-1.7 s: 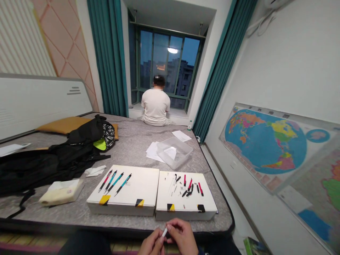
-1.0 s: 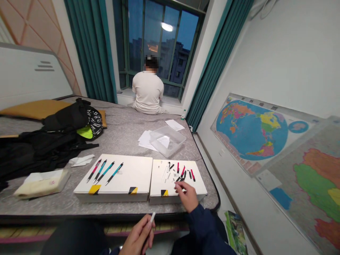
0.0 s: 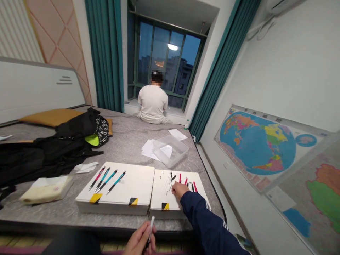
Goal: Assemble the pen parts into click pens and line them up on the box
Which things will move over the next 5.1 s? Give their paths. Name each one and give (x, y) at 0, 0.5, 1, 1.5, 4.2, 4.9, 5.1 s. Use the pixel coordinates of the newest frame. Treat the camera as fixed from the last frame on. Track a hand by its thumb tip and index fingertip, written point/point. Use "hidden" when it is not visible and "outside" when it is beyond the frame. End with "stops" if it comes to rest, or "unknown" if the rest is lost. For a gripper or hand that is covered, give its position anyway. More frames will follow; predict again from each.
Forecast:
white pen barrel: (152, 223) (155, 215) (158, 219) (158, 221) (156, 222) stops
left hand: (153, 224)/(156, 232) (156, 216)/(159, 222) (158, 223)/(161, 228) (160, 224)/(162, 232) (157, 224)/(160, 228) unknown
right hand: (175, 191)/(173, 193) (169, 200)/(164, 198) (165, 208)/(160, 211) (164, 217)/(159, 217) (168, 190)/(166, 187) (157, 213)/(156, 214) (159, 214)/(158, 215)

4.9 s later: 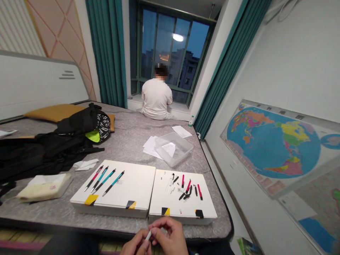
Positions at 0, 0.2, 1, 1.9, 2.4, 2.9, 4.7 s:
white pen barrel: (148, 236) (150, 237) (139, 227) (132, 222) (129, 244) (122, 242) (123, 241)
right hand: (153, 228)/(152, 228) (155, 231)/(154, 230) (177, 193)/(176, 192) (188, 197)/(186, 198) (170, 181)/(170, 181) (169, 175)/(172, 173) (165, 176)/(167, 180)

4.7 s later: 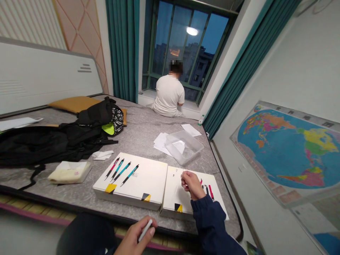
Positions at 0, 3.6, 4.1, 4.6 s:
white pen barrel: (145, 230) hidden hidden outside

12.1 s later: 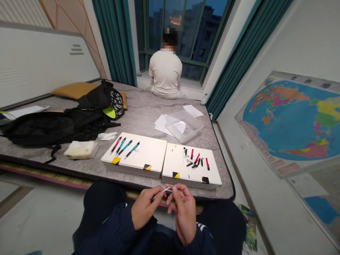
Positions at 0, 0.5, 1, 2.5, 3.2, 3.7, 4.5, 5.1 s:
white pen barrel: (158, 195) (158, 196) (160, 197) (164, 192) (166, 189) (165, 194) (160, 188) (165, 188)
thin white ink refill: (166, 189) (166, 191) (168, 193) (168, 188) (170, 183) (169, 189) (164, 185) (169, 184)
left hand: (164, 193)/(165, 201) (164, 194)/(165, 203) (167, 196)/(167, 205) (167, 189)/(166, 201) (170, 182)/(172, 192) (169, 190)/(171, 198) (165, 185)/(167, 193) (169, 187)/(170, 194)
right hand: (174, 188)/(175, 188) (175, 189)/(176, 189) (176, 190)/(175, 191) (203, 171)/(201, 170) (202, 168)/(199, 166) (194, 158)/(192, 156) (198, 155)/(197, 155) (206, 163)/(204, 161)

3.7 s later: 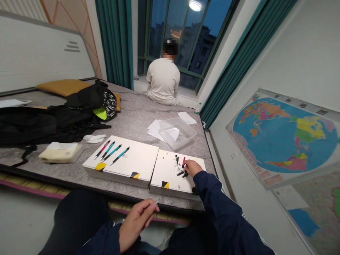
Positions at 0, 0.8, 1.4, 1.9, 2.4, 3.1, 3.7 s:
white pen barrel: (151, 208) (147, 201) (152, 201) (153, 199) (155, 213) (137, 237) (121, 243)
black pen grip section: (194, 171) (194, 171) (194, 171) (189, 181) (177, 201) (159, 222) (134, 229)
thin white ink refill: (156, 203) (151, 197) (157, 197) (159, 193) (161, 207) (146, 230) hidden
left hand: (156, 204)/(158, 213) (153, 197)/(154, 206) (157, 200)/(157, 208) (159, 198)/(159, 203) (160, 211)/(162, 217) (145, 238)/(149, 245) (123, 244)/(135, 218)
right hand: (186, 167)/(184, 165) (190, 164)/(189, 164) (198, 173)/(196, 171) (193, 168)/(193, 168) (177, 208)/(177, 200) (159, 229)/(161, 217) (131, 242)/(133, 230)

